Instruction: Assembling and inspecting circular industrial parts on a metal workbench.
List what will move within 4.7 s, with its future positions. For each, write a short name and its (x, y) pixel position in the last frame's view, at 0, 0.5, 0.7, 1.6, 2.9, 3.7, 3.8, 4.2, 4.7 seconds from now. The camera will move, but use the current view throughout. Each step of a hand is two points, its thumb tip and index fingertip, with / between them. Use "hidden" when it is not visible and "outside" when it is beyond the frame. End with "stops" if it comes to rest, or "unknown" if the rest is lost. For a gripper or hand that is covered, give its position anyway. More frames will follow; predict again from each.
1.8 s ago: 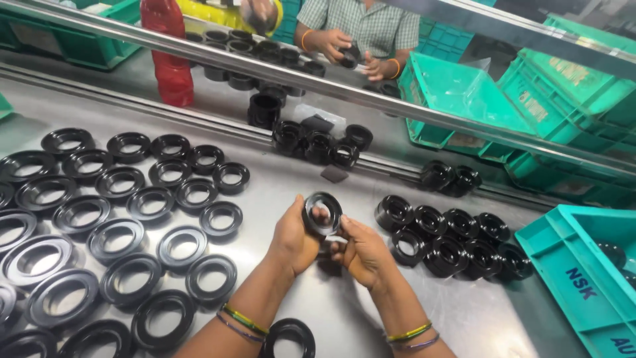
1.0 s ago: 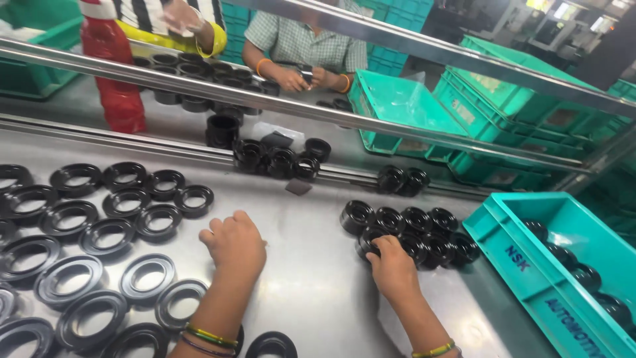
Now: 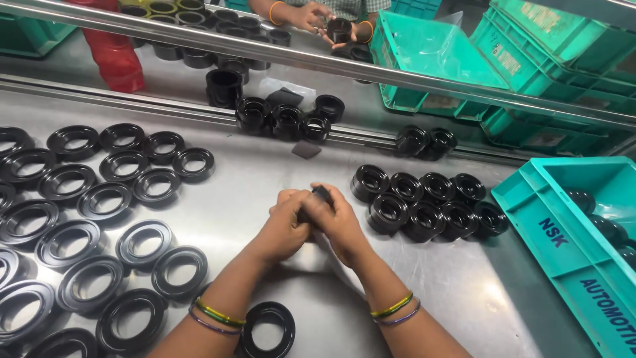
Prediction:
black metal bearing ring: (318, 202) (303, 196) (299, 189) (281, 219) (472, 242) stops
black metal bearing ring: hidden hidden (175, 202) (175, 202) (301, 201) (309, 203) (310, 202) (312, 199) (311, 205)
left hand: (308, 223)/(316, 195) (303, 219)/(316, 200) (300, 216)/(309, 192) (272, 185)/(280, 210) (298, 222)/(307, 201) (309, 228)/(316, 205) (304, 231)/(318, 215) (312, 228)/(318, 214) (304, 229)/(321, 210)
right hand: (312, 201)/(310, 188) (326, 181)/(299, 193) (320, 181)/(301, 184) (300, 216)/(294, 224) (336, 187)/(297, 203) (325, 189)/(296, 195) (332, 187)/(303, 201) (310, 208)/(315, 184) (328, 191)/(311, 189)

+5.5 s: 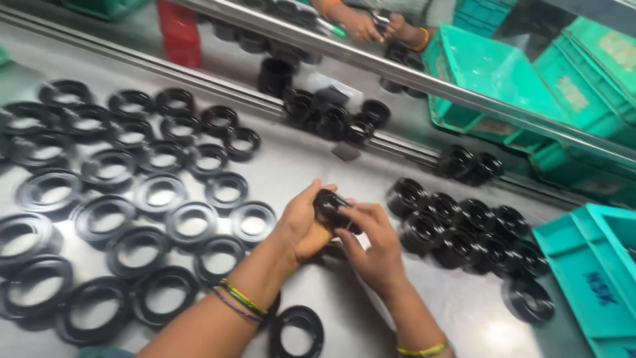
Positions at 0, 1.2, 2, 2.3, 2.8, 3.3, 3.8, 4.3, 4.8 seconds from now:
black metal bearing ring: (333, 209) (527, 284) stops
black metal bearing ring: (227, 190) (301, 173) (369, 222) (368, 223) (364, 221) (348, 219) (436, 270) (448, 290) (468, 295)
left hand: (314, 180)/(334, 188) (272, 161)/(275, 157) (344, 244)/(363, 216) (344, 242)/(364, 218) (346, 240)/(363, 218) (327, 194)/(335, 205) (331, 231)/(325, 227) (279, 333)/(274, 327) (235, 300)/(229, 294)
right hand: (337, 230)/(344, 207) (447, 231)/(456, 216) (379, 199)/(352, 209) (382, 203)/(354, 212) (379, 204)/(352, 209) (365, 208)/(354, 215) (423, 292)/(431, 279) (442, 307)/(454, 295) (455, 306)/(474, 299)

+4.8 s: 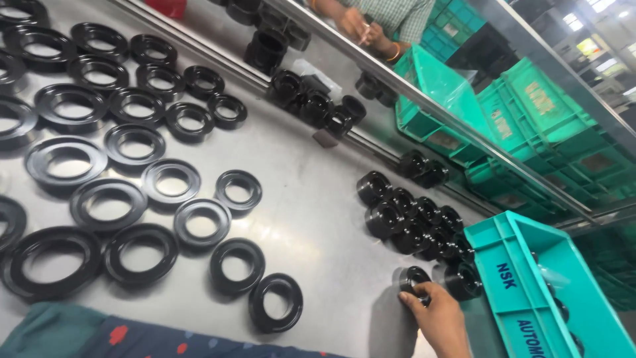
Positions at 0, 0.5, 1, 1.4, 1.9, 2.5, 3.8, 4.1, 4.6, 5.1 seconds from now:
black metal bearing ring: (415, 284) (421, 278) (428, 273) (429, 275) stops
black metal bearing ring: (275, 302) (275, 302) (275, 302) (265, 314) (294, 181) (324, 202) (323, 208) (322, 206) (320, 201) (317, 200)
left hand: (206, 275)/(198, 269) (401, 157)/(340, 152) (416, 356)/(371, 311) (279, 347)/(267, 329) (302, 184)/(303, 181) (306, 222)/(320, 199) (310, 226)/(326, 210) (325, 227)/(332, 209) (324, 209)/(329, 210) (314, 198)/(326, 200)
right hand: (403, 294)/(417, 290) (413, 289)/(422, 282) (413, 284)/(423, 275) (398, 241)/(406, 227) (332, 201)/(325, 198) (312, 214)/(338, 186) (347, 199)/(323, 203) (345, 198)/(306, 219) (343, 200)/(311, 223) (339, 200)/(302, 225)

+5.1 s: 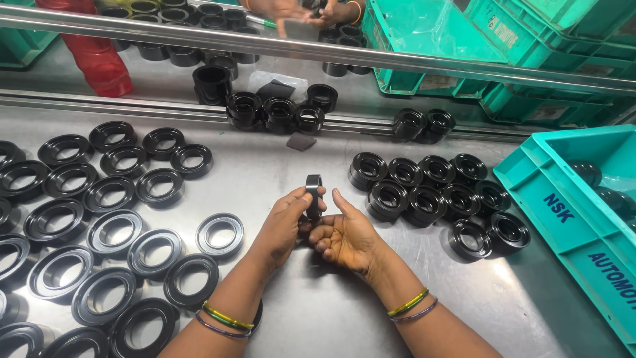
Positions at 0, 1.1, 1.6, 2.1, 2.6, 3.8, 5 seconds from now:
black metal bearing ring: (314, 197) (326, 194) (326, 195) (324, 194) (326, 193) (317, 202) (316, 198)
left hand: (307, 197)/(323, 193) (319, 204)/(331, 198) (321, 208)/(333, 199) (319, 206)/(332, 201) (322, 204)/(334, 202) (313, 208)/(323, 215) (327, 214)/(332, 206)
right hand: (339, 189)/(308, 227) (318, 222)/(331, 176) (317, 225)/(332, 178) (317, 223)/(330, 179) (317, 223)/(335, 176) (310, 235)/(320, 186) (335, 205)/(332, 200)

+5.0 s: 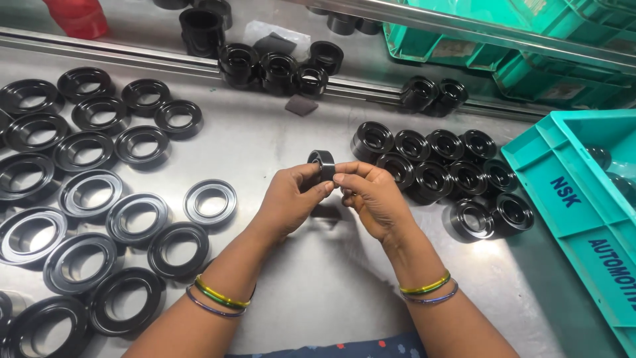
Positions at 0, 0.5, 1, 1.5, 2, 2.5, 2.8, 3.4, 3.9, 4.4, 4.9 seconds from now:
black metal bearing ring: (321, 168) (319, 165) (322, 168) (317, 154) (398, 94) (414, 85) (417, 84) (427, 81) stops
black metal bearing ring: (211, 202) (211, 202) (211, 202) (211, 202) (211, 202) (211, 202) (211, 202) (250, 176) (284, 153) (315, 168) (322, 163)
left hand: (331, 186)/(336, 177) (334, 189)/(338, 175) (338, 192)/(340, 174) (296, 148)/(314, 152) (308, 154)/(317, 150) (297, 161)/(295, 156) (297, 168)/(284, 148) (276, 175)/(246, 153) (291, 156)/(289, 162) (305, 190)/(316, 167) (307, 189)/(319, 158)
right hand: (339, 177)/(336, 171) (339, 176)/(337, 172) (341, 176)/(336, 171) (322, 188)/(330, 152) (386, 118)/(396, 102) (417, 101)/(424, 79) (418, 96)/(425, 71) (296, 199)/(292, 170) (307, 178)/(296, 174) (335, 150)/(309, 166) (330, 155)/(303, 164)

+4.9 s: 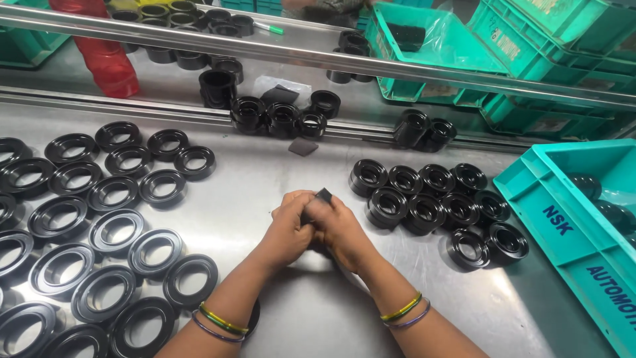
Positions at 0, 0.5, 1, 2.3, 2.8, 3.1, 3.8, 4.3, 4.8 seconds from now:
left hand: (307, 227)/(317, 198) (314, 235)/(328, 208) (317, 214)/(331, 211) (309, 219)/(322, 218) (308, 213)/(315, 221) (306, 219)/(315, 224) (319, 229)/(329, 207) (317, 229)/(329, 207) (316, 235)/(333, 211)
right hand: (325, 196)/(302, 204) (337, 190)/(313, 204) (339, 188)/(309, 220) (330, 196)/(312, 220) (322, 201)/(308, 212) (324, 200)/(308, 211) (316, 217)/(328, 182) (337, 195)/(325, 191) (341, 189)/(321, 213)

